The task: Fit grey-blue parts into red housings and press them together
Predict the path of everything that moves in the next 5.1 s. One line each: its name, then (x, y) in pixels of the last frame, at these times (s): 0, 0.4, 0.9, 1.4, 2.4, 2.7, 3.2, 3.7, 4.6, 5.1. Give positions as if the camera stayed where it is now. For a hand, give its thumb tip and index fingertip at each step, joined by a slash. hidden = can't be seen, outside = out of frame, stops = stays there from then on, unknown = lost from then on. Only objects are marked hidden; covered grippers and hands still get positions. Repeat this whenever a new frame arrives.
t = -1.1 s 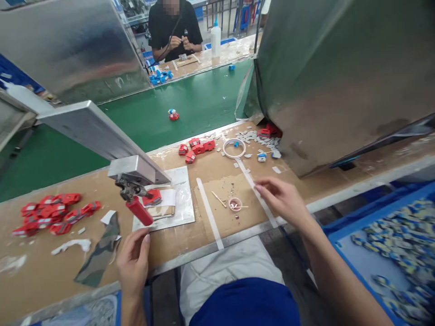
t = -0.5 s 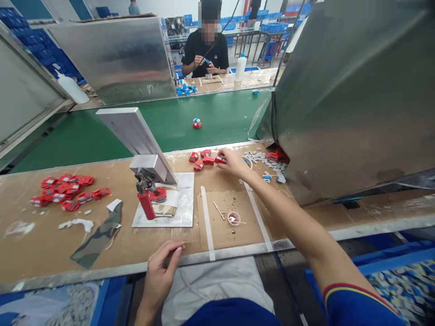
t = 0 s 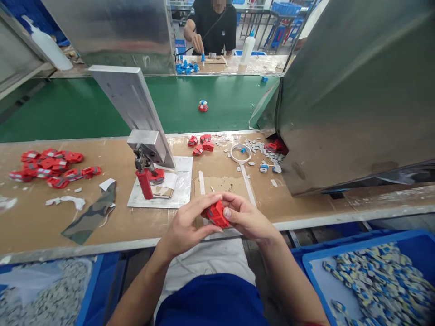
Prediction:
red toy housing: (217, 214) (201, 214) (200, 212) (209, 211) (209, 214) (208, 214) (208, 215) (207, 214) (210, 226) (209, 265)
grey-blue plastic part: (264, 167) (264, 167) (264, 167) (264, 167) (264, 167) (264, 167) (264, 167) (264, 167) (252, 206) (224, 243)
thin wooden glue stick: (233, 205) (233, 205) (235, 205) (236, 203) (219, 212) (217, 209) (218, 213) (235, 201) (233, 206) (233, 206)
left hand: (224, 230)/(226, 197) (209, 222)/(210, 197) (205, 219)/(206, 198) (211, 218)/(211, 205) (213, 221)/(214, 209) (214, 221)/(214, 208) (213, 222)/(214, 210) (211, 220)/(212, 208) (210, 226)/(212, 207) (217, 257)/(217, 228)
right hand: (221, 212)/(208, 199) (235, 211)/(231, 201) (235, 207)/(230, 208) (242, 200)/(234, 202) (222, 211)/(216, 213) (222, 208)/(214, 211) (221, 211)/(215, 216) (240, 202)/(234, 202) (254, 205)/(251, 195) (224, 250)/(223, 239)

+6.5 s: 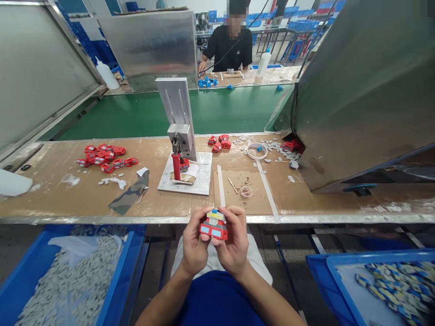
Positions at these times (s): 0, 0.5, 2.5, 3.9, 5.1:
red toy housing: (213, 229) (215, 239) (197, 216) (198, 213) (180, 177)
grey-blue plastic part: (215, 215) (223, 225) (198, 202) (199, 202) (184, 175)
red press lever: (177, 168) (177, 168) (177, 168) (177, 168) (173, 98)
right hand: (215, 238)/(218, 207) (205, 249)/(216, 217) (190, 227)/(194, 195) (188, 216)/(190, 197) (159, 81)/(156, 94)

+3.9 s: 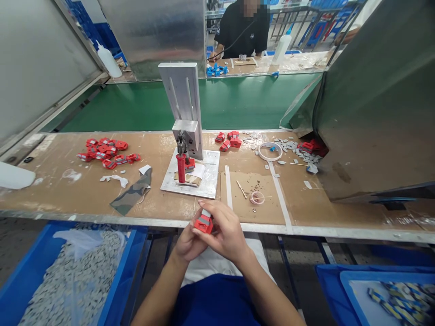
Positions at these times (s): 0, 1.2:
red toy housing: (203, 223) (185, 179)
grey-blue plastic part: (206, 214) (190, 178)
red press lever: (181, 169) (176, 86)
left hand: (194, 220)/(208, 214) (195, 182)/(199, 170)
right hand: (193, 228)/(195, 206) (161, 67)/(158, 84)

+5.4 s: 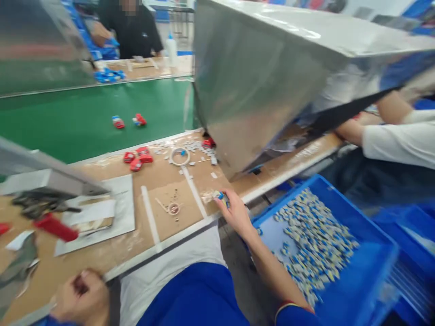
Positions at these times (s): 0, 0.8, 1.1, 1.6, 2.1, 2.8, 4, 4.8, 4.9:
red toy housing: (136, 165) (129, 166) (132, 197) (145, 233) (154, 232) (155, 234) (154, 234) (150, 233) (148, 235)
thin wooden glue stick: (177, 210) (177, 210) (177, 210) (177, 210) (177, 207) (170, 224) (169, 227) (170, 214) (170, 214)
handful of grey-blue parts: (220, 197) (200, 186) stops
right hand: (219, 197)/(219, 194) (200, 188)/(203, 180) (202, 187)/(204, 179) (181, 211)/(180, 204) (176, 206)/(176, 208) (173, 221)/(172, 222) (173, 225)/(170, 228) (195, 194)/(192, 183) (201, 185)/(198, 180)

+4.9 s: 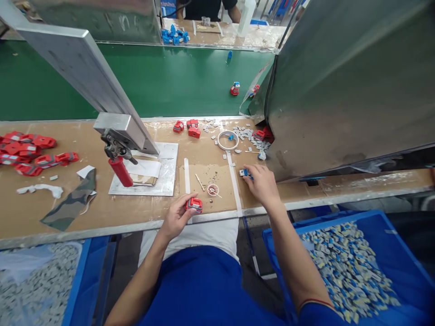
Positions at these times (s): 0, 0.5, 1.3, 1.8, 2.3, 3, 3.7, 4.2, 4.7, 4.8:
red toy housing: (194, 205) (199, 206) (205, 208) (206, 222) (199, 224) (201, 235) (196, 245) (198, 234) (206, 218) (204, 220)
grey-blue plastic part: (254, 177) (238, 187) (215, 202) (209, 206) (202, 208) (208, 220) (203, 229) (205, 223) (210, 207) (208, 209)
left hand: (195, 208)/(197, 195) (200, 210)/(204, 191) (214, 211)/(211, 199) (208, 229)/(211, 193) (193, 234)/(201, 200) (186, 233)/(202, 206) (189, 231)/(200, 212) (179, 222)/(199, 202) (185, 212)/(207, 198) (186, 215)/(204, 200)
right hand: (245, 175)/(242, 169) (242, 189)/(232, 182) (217, 208)/(213, 198) (212, 222)/(215, 199) (200, 233)/(204, 202) (189, 245)/(200, 205) (188, 259)/(196, 214) (188, 240)/(194, 204) (186, 219)/(186, 192) (184, 222)/(184, 195)

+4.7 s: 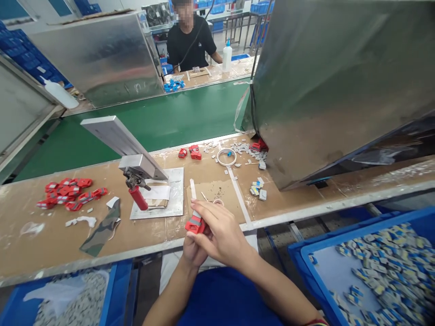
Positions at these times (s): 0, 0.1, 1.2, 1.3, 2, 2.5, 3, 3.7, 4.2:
red toy housing: (196, 224) (195, 226) (200, 109) (204, 121) stops
red toy housing: (194, 149) (194, 149) (194, 149) (194, 149) (199, 176) (199, 225) (201, 226) (199, 215) (210, 222)
grey-blue plastic part: (197, 215) (197, 216) (203, 105) (204, 117) stops
left hand: (190, 227)/(211, 213) (192, 229)/(209, 215) (195, 121)/(190, 120) (195, 131)/(190, 129) (195, 164)/(201, 171) (207, 233)/(206, 208) (211, 237)/(205, 220) (206, 221)/(204, 207) (215, 228)/(213, 215)
right hand: (189, 232)/(188, 208) (188, 234)/(186, 211) (252, 202)/(246, 200) (252, 202)/(246, 200) (252, 210)/(247, 206) (219, 215)/(215, 214) (216, 207)/(213, 209) (225, 201)/(223, 204) (229, 205)/(225, 207)

